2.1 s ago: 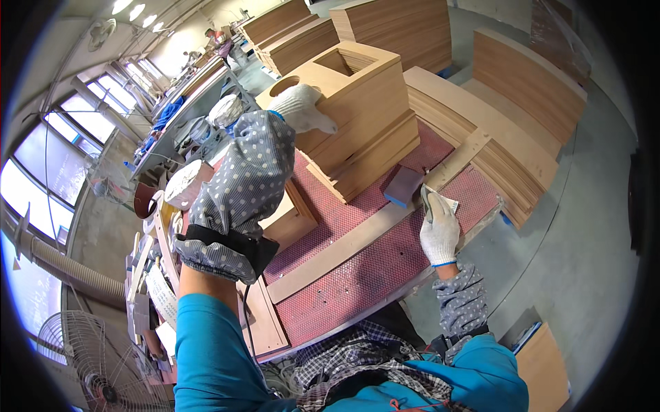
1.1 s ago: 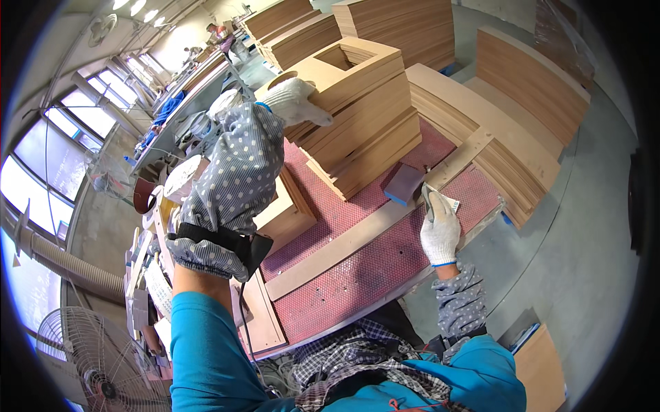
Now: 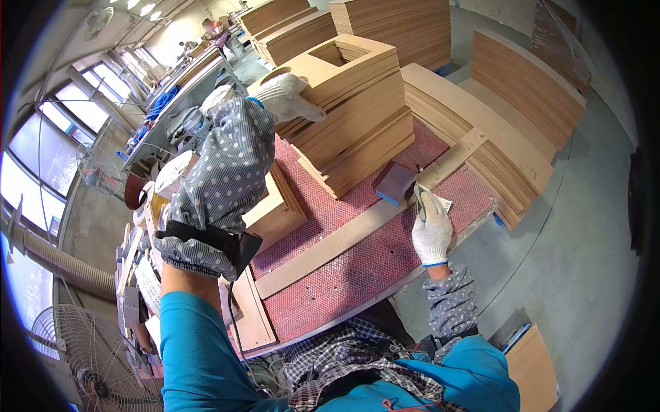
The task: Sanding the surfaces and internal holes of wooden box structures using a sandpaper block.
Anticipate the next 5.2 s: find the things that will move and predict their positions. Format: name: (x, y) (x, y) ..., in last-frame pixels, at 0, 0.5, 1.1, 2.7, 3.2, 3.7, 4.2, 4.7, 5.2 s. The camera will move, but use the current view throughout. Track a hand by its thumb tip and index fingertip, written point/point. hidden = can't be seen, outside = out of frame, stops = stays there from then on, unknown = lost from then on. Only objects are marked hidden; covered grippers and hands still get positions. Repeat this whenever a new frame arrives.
bundle of wooden panels with cutouts: (328, 71) (325, 71) (321, 77) (316, 290) (327, 282) (302, 284) (266, 288) (274, 290) (259, 298)
folded sandpaper piece: (433, 200) (431, 200) (430, 198) (405, 306) (402, 304) (387, 312) (390, 289) (386, 247) (365, 258)
left hand: (322, 116)/(310, 102) (320, 115)/(304, 100) (291, 129)/(277, 118) (279, 283)/(258, 270) (285, 289)/(274, 277) (251, 274)/(249, 266) (233, 271)/(220, 249) (251, 289)/(233, 246) (242, 293)/(222, 254)
right hand: (422, 212)/(426, 193) (422, 212)/(425, 193) (422, 208)/(423, 189) (402, 315)/(405, 294) (395, 313)/(397, 295) (382, 318)/(387, 297) (393, 304)/(394, 286) (381, 251)/(377, 231) (358, 260)/(347, 245)

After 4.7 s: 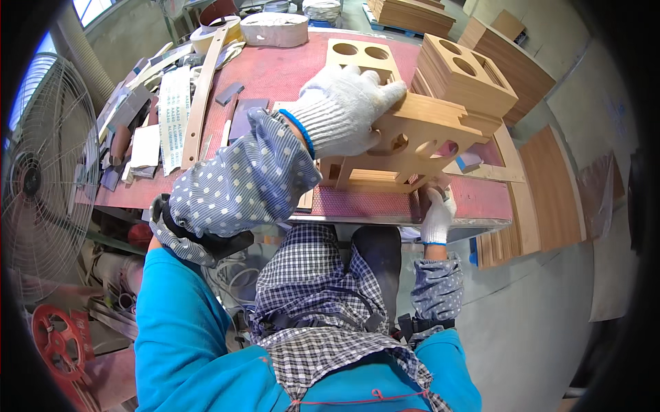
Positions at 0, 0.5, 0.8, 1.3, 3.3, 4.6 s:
bundle of wooden panels with cutouts: (402, 142) (382, 141) (377, 136) (374, 130) (406, 170) (376, 136)
folded sandpaper piece: (433, 192) (419, 187) (409, 186) (434, 65) hidden (363, 182)
left hand: (371, 132)/(391, 88) (367, 127)/(382, 84) (356, 128)/(363, 79) (350, 86)/(361, 74) (359, 169)/(370, 119) (394, 120)/(371, 94)
right hand: (429, 192)/(433, 176) (413, 185)/(410, 168) (402, 184)/(397, 170) (440, 86)/(438, 58) (423, 76)/(423, 73) (362, 197)/(364, 172)

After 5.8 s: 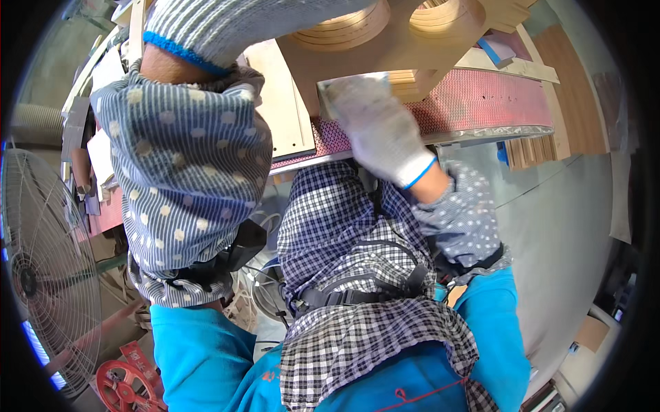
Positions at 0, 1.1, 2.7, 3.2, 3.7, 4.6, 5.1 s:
bundle of wooden panels with cutouts: (387, 36) (402, 46) (365, 73) (364, 68) (374, 68) (373, 56) (386, 54)
folded sandpaper piece: (349, 91) (346, 95) (367, 79) (357, 82) (363, 78) (338, 86) (367, 100)
left hand: outside (470, 19)/outside (459, 8)/outside (450, 25)/outside (482, 30)/outside outside outside
right hand: (352, 113)/(342, 89) (357, 113)/(356, 91) (356, 98)/(357, 85) (349, 92)/(373, 86) (338, 97)/(357, 82) (347, 104)/(349, 96) (379, 100)/(380, 91)

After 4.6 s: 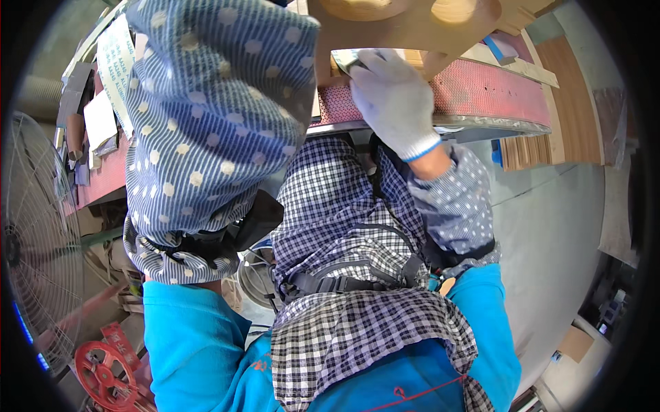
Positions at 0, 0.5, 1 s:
bundle of wooden panels with cutouts: (402, 25) (414, 26) (420, 26)
folded sandpaper piece: (353, 61) (381, 78) (380, 82)
right hand: (360, 79)/(363, 72) (393, 79)/(394, 72) (405, 121)/(392, 74)

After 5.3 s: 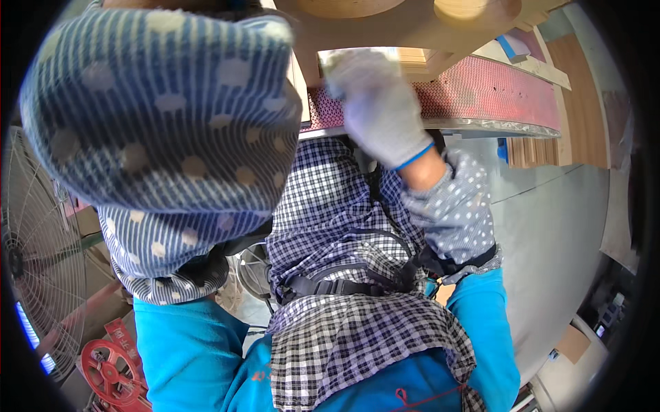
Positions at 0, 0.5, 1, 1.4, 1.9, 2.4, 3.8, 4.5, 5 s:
bundle of wooden panels with cutouts: hidden hidden (399, 22) (416, 21) (441, 19) (409, 10) (398, 16) (424, 17) (416, 16)
folded sandpaper piece: (351, 62) (371, 59) (378, 58) (342, 70) (373, 65) (324, 68) (336, 67) (334, 71) (354, 72)
right hand: (349, 86)/(337, 80) (354, 87)/(348, 78) (366, 74)/(359, 66) (336, 94)/(333, 78) (352, 77)/(359, 51) (330, 93)/(329, 78) (356, 71)/(350, 65) (344, 79)/(337, 67) (369, 89)/(358, 64)

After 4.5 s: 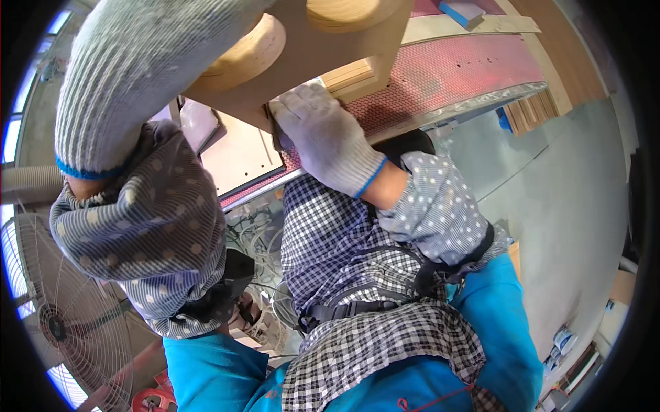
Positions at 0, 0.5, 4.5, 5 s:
bundle of wooden panels with cutouts: (299, 49) (282, 59) (272, 62) (275, 63)
folded sandpaper piece: (291, 111) (309, 105) (285, 113) (294, 117)
left hand: outside outside outside (360, 5)/outside
right hand: (302, 116)/(292, 106) (328, 118)/(310, 96) (299, 136)/(283, 117) (318, 129)/(304, 110)

